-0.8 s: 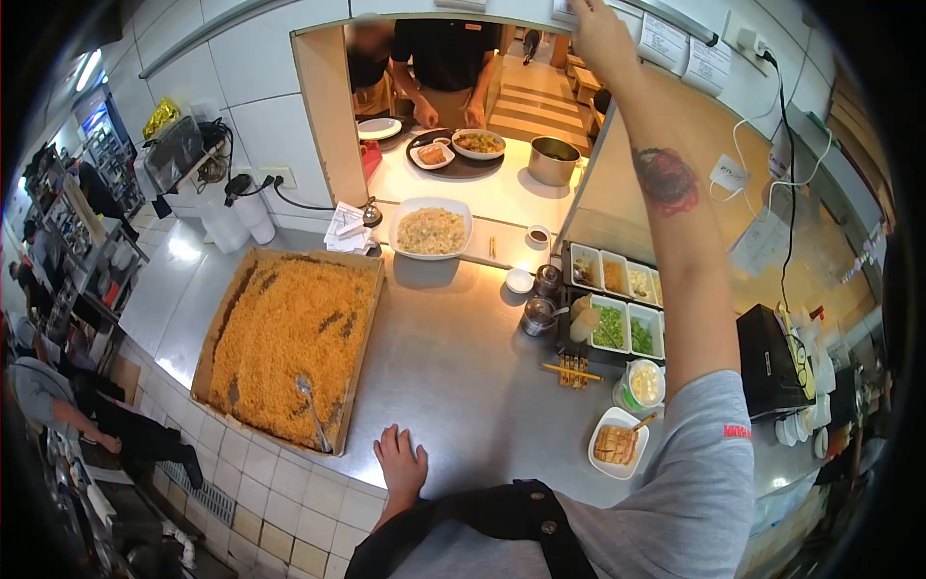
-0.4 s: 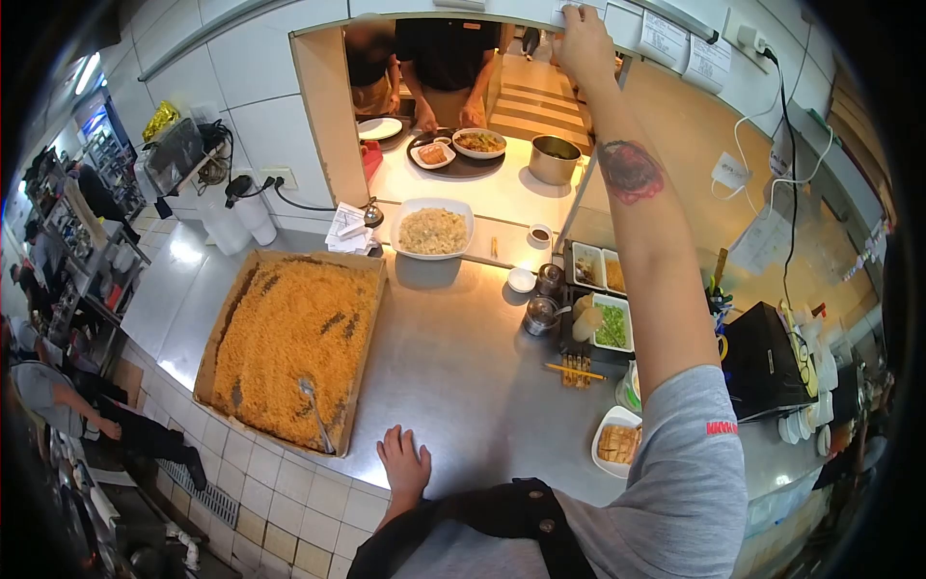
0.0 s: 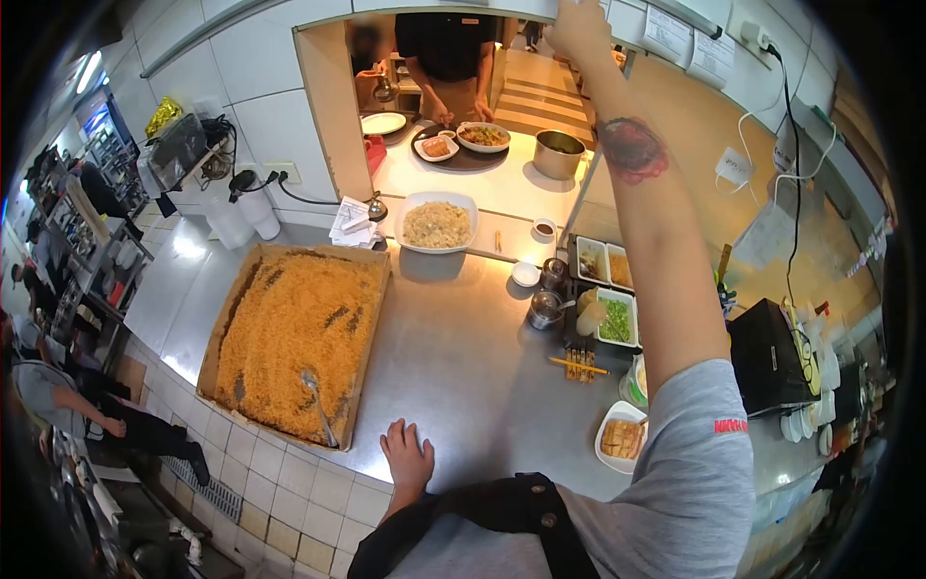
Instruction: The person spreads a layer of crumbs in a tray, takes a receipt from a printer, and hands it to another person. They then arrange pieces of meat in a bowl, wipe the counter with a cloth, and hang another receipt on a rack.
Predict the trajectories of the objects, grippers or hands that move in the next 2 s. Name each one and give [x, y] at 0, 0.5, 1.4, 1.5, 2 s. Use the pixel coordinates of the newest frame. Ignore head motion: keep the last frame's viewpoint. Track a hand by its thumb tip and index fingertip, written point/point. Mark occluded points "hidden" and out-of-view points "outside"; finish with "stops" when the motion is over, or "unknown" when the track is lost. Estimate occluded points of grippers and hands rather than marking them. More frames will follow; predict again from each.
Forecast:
right hand: [547, 26]/outside [574, 11]/outside outside [548, 2]/outside [448, 339]/[450, 303]

